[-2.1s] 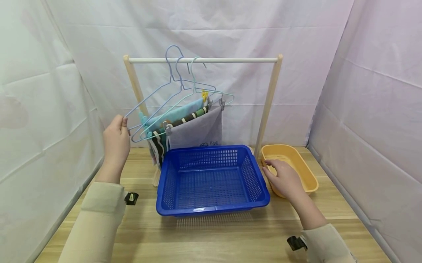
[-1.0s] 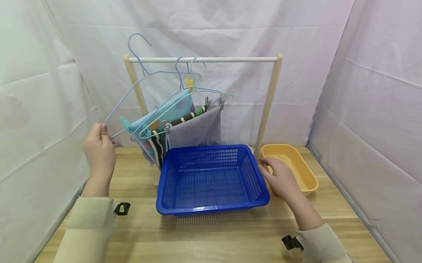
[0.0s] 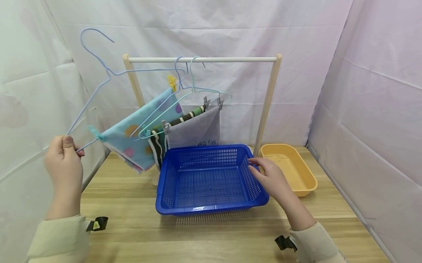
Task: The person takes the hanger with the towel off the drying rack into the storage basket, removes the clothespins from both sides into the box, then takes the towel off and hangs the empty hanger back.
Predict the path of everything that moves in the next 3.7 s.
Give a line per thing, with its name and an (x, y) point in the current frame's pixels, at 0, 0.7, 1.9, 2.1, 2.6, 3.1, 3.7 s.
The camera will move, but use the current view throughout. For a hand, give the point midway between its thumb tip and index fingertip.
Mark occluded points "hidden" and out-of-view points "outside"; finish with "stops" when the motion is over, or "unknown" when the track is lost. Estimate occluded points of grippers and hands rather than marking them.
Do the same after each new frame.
blue wire hanger: (110, 75) (75, 77) (63, 67) (58, 60) (98, 55) (115, 50) (138, 50)
light blue polka-dot towel: (138, 131) (126, 135) (119, 138) (119, 134) (136, 134) (145, 132) (154, 134)
yellow clothespin: (173, 83) (153, 81) (159, 81) (158, 74) (188, 78) (200, 79) (220, 87)
teal clothespin: (96, 134) (69, 142) (53, 145) (51, 141) (76, 135) (85, 130) (98, 133)
left hand: (69, 142) (37, 149) (14, 150) (12, 148) (37, 138) (46, 134) (56, 136)
right hand: (249, 165) (247, 163) (245, 164) (245, 163) (241, 160) unknown

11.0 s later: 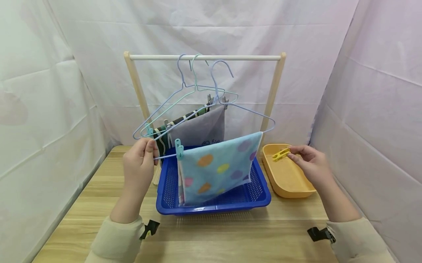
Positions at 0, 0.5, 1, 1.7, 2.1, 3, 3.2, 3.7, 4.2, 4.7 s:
light blue polka-dot towel: (218, 168) (217, 164) (220, 162) (219, 168) (219, 167) (221, 164) (223, 163) (224, 163) stops
yellow clothespin: (282, 154) (281, 160) (282, 167) (284, 176) (286, 181) (279, 181) stops
right hand: (290, 154) (290, 159) (289, 164) (287, 175) (287, 181) (285, 179) (284, 174) (276, 166) (264, 167) (248, 165)

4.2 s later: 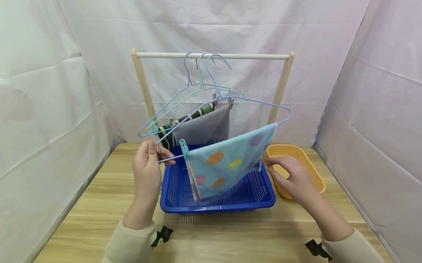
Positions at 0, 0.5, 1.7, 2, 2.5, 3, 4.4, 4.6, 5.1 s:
blue wire hanger: (220, 96) (227, 98) (237, 104) (241, 106) (246, 108) (250, 109) (253, 111) (252, 111) (249, 111)
light blue polka-dot towel: (229, 163) (232, 164) (227, 180) (229, 183) (231, 186) (234, 188) (236, 187) (236, 187) (236, 181)
teal clothespin: (185, 150) (191, 151) (200, 154) (203, 156) (206, 157) (209, 158) (214, 159) (213, 159) (219, 155)
left hand: (156, 146) (163, 148) (172, 152) (175, 152) (179, 153) (182, 153) (185, 155) (185, 155) (181, 156)
right hand: (270, 167) (253, 166) (218, 157) (211, 157) (207, 155) (207, 155) (216, 158) (218, 156) (224, 154)

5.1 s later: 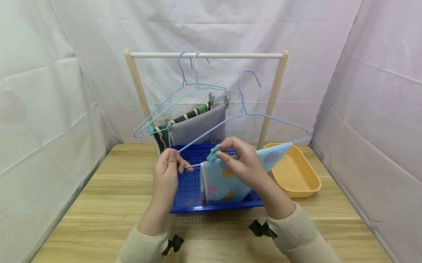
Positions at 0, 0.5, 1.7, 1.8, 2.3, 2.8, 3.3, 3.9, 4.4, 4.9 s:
blue wire hanger: (243, 110) (228, 103) (214, 103) stops
light blue polka-dot towel: (231, 180) (226, 175) (219, 167) stops
teal clothespin: (214, 155) (224, 153) (262, 155) (264, 155) (275, 162) (281, 165) (285, 168) (288, 173) (289, 181) (289, 184)
left hand: (176, 156) (162, 153) (153, 152) (152, 152) (148, 153) stops
right hand: (218, 153) (230, 153) (268, 154) (270, 155) (278, 160) (284, 163) (289, 165) (288, 169) (289, 178) (292, 179)

